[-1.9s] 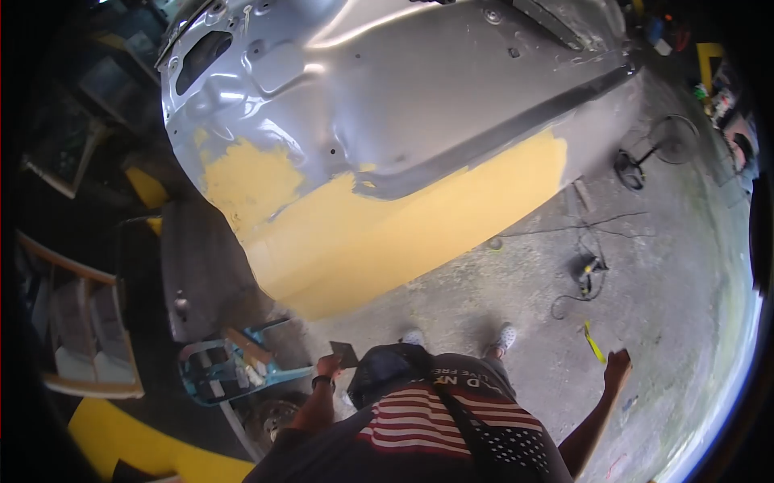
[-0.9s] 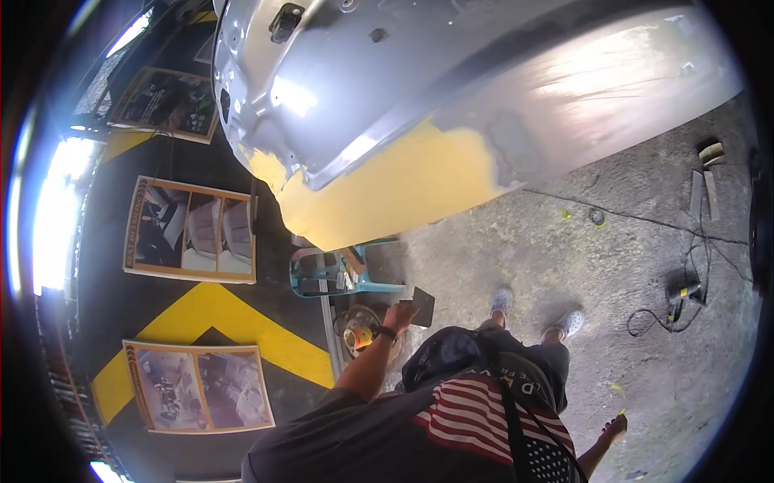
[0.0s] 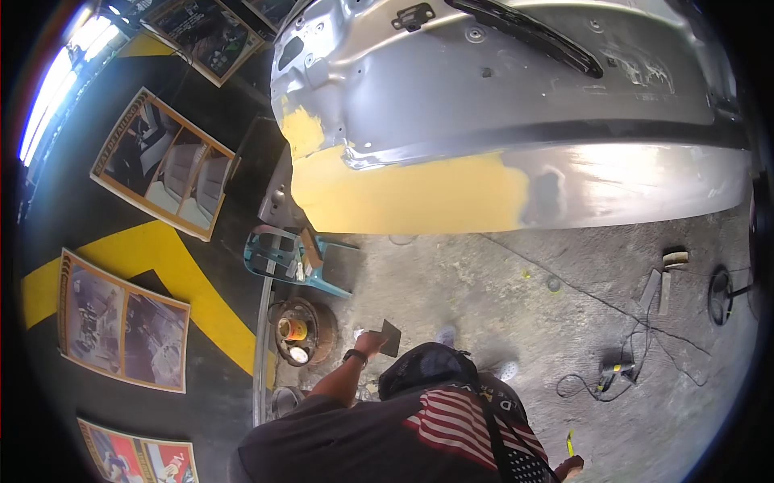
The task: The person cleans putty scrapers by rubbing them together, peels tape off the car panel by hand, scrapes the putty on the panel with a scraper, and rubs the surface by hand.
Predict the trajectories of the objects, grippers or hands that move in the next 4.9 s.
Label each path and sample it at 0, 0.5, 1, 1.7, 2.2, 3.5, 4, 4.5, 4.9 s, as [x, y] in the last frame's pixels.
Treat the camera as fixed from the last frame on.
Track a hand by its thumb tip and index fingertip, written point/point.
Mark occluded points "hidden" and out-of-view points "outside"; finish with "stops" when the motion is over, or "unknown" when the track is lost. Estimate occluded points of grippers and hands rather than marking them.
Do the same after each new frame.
dark metal putty scraper: [389, 338] [389, 339] [367, 342] [354, 351] [338, 300] [338, 310] [340, 308] [355, 329] [344, 306]
gray metal putty scraper: hidden hidden hidden hidden [330, 320] [376, 295] [366, 327] [378, 291] [364, 321]
left hand: [382, 344]/[384, 341] [385, 342]/[384, 342] [364, 345]/[363, 346] [350, 351]/[352, 357] [326, 308]/[330, 317] [338, 318]/[327, 305] [334, 310]/[328, 297] [349, 325]/[345, 317] [340, 309]/[336, 298]
right hand: [577, 454]/[573, 458] [582, 454]/[577, 459] [571, 475]/[564, 480] [555, 461]/[562, 461] [371, 320]/[378, 309] [375, 309]/[374, 298] [365, 326]/[368, 320] [379, 293]/[379, 277] [359, 315]/[361, 300]

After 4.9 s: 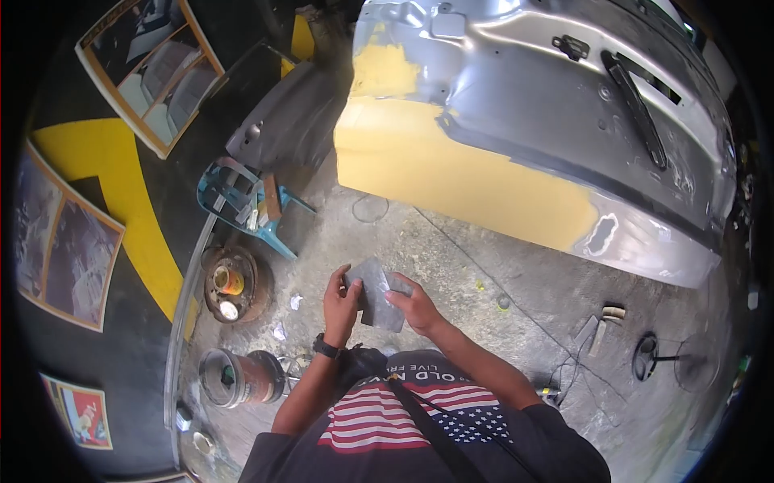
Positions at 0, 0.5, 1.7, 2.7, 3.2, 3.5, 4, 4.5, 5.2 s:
dark metal putty scraper: [360, 280] [382, 276] [345, 279] [357, 293] [361, 306] [366, 303] [373, 299] [380, 294] [391, 318]
gray metal putty scraper: [386, 302] [391, 291] hidden hidden [408, 284] [425, 297] [433, 303] [391, 300] [428, 289]
left hand: [357, 283]/[350, 268] [408, 307]/[376, 248] [324, 310]/[354, 253] [348, 312]/[370, 270] [359, 313]/[369, 282] [402, 333]/[412, 307] [383, 319]/[382, 301] [387, 307]/[377, 281] [382, 312]/[385, 301]
right hand: [386, 295]/[382, 278] [394, 277]/[384, 266] [356, 322]/[346, 295] [375, 293]/[366, 272] [409, 276]/[422, 254] [422, 277]/[407, 267] [456, 273]/[412, 263] [395, 308]/[382, 288] [421, 307]/[430, 285]

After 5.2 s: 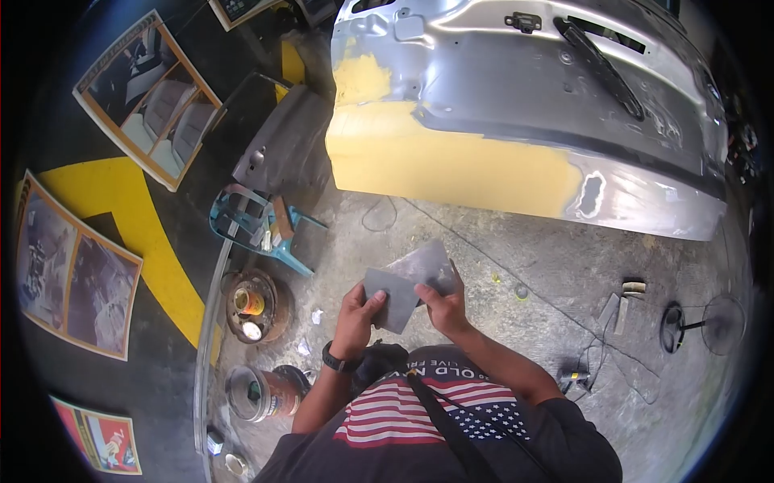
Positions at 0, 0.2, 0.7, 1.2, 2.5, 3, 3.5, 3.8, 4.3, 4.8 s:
gray metal putty scraper: [423, 268] [429, 272] [423, 287] [430, 279] [413, 298] [420, 319] [455, 283] [453, 286] [423, 294] [425, 305]
left hand: [382, 293]/[385, 285] [385, 294]/[390, 283] [385, 296]/[394, 290] [378, 284]/[382, 277] [388, 291]/[394, 291] [391, 294]/[395, 295] [392, 297]/[403, 289] [395, 304]/[404, 289] [386, 305]/[392, 290] [389, 298]/[394, 300]
right hand: [419, 285]/[425, 265] [420, 286]/[428, 267] [421, 299]/[419, 275] [419, 293]/[418, 277] [408, 307]/[416, 282] [409, 320]/[411, 311] [437, 297]/[439, 272] [435, 300]/[440, 274] [419, 307]/[416, 296] [417, 316]/[423, 303]

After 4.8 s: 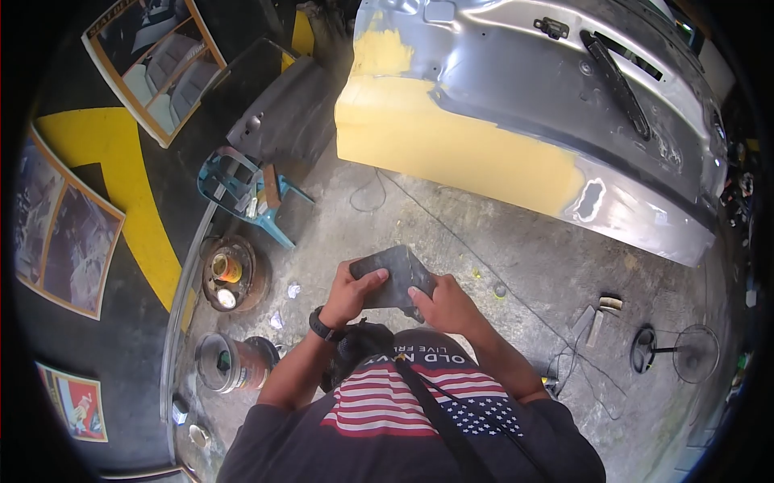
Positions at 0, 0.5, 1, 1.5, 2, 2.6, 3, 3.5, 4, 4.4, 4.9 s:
dark metal putty scraper: [381, 275] [362, 262] [347, 279] [345, 293] [357, 278] [374, 259] [366, 254] hidden hidden hidden [346, 247]
gray metal putty scraper: [418, 284] [416, 266] [390, 251] [369, 240] [383, 264] [426, 244] [410, 248] [392, 252] [398, 234] [390, 240] [381, 260]
left hand: [385, 271]/[388, 274] [364, 257]/[370, 256] [333, 264]/[339, 279] [336, 284]/[336, 301] [357, 264]/[348, 242] [371, 271]/[377, 243] [362, 267]/[357, 249] [361, 265]/[366, 251] [402, 276]/[414, 251] [384, 250]/[380, 219] [344, 247]/[339, 240]
right hand: [411, 293]/[416, 281] [415, 280]/[414, 268] [380, 269]/[360, 253] [373, 246]/[366, 235] [383, 257]/[375, 242] [433, 232]/[435, 226] [434, 239]/[417, 240] [405, 231]/[384, 230] [430, 211]/[385, 210] [408, 220]/[375, 214] [388, 249]/[390, 232]

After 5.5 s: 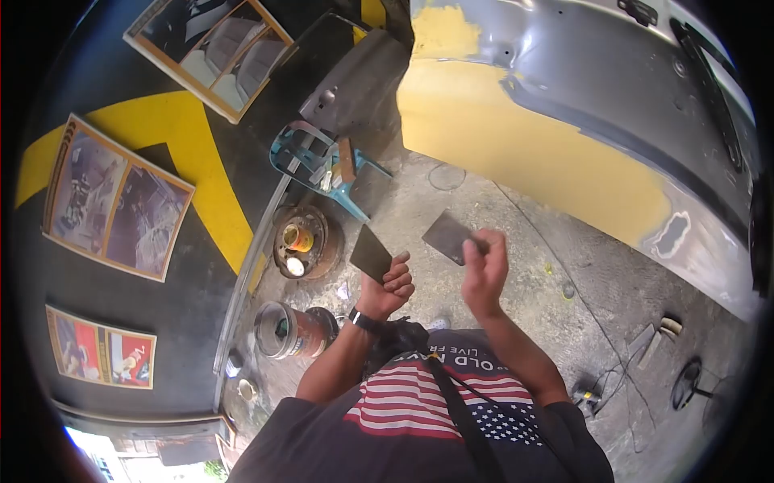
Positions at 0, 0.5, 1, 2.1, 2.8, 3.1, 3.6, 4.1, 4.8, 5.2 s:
dark metal putty scraper: [371, 255] [383, 262] [405, 232] [393, 199] [373, 228] [372, 227] [373, 228] stops
gray metal putty scraper: [451, 237] [447, 231] [444, 242] [525, 302] [496, 102] [501, 92] [501, 84] [503, 84] stops
left hand: [385, 250]/[399, 258] [392, 264]/[399, 272] [391, 243]/[396, 211] [399, 192]/[393, 194] [373, 221]/[372, 222] [372, 219]/[371, 220] [372, 219]/[372, 220] [374, 224]/[374, 226] stops
right hand: [467, 245]/[467, 239] [454, 221]/[453, 212] [453, 235]/[453, 223] [527, 307]/[534, 302] [504, 117]/[499, 85] [506, 106]/[505, 79] stops

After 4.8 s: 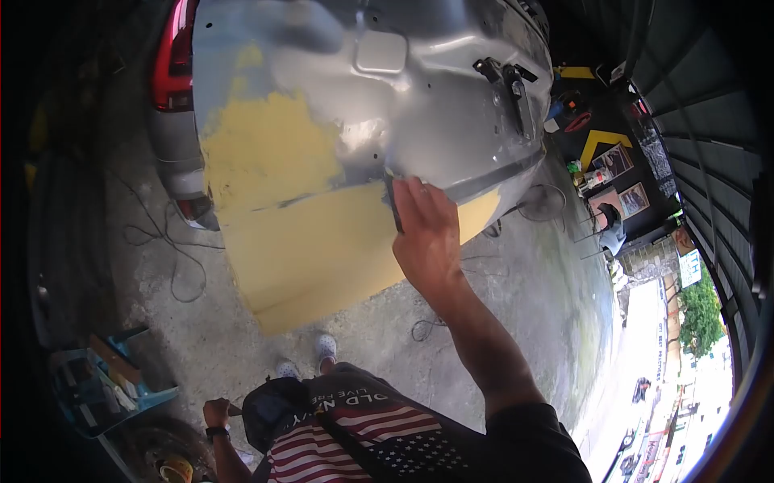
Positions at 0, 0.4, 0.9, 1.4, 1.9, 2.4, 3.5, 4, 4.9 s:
dark metal putty scraper: [235, 409] [235, 407] [235, 409] [236, 411] [234, 413] [237, 418] [244, 417] [243, 417] [225, 383]
gray metal putty scraper: [394, 205] [392, 213] [394, 211] [398, 208] [399, 199] [409, 206] [394, 224] [394, 216] [315, 349]
left hand: [224, 405]/[225, 406] [225, 403]/[225, 404] [224, 404]/[225, 405] [226, 407]/[227, 408] [224, 410]/[225, 410] [228, 415]/[228, 415] [234, 415]/[235, 415] [235, 418]/[234, 414] [222, 386]/[222, 394]
right hand: [407, 216]/[399, 183] [406, 223]/[399, 191] [406, 217]/[398, 187] [411, 217]/[402, 186] [418, 217]/[407, 185] [425, 214]/[411, 184] [411, 238]/[397, 206] [408, 230]/[395, 191] [321, 356]/[327, 339]

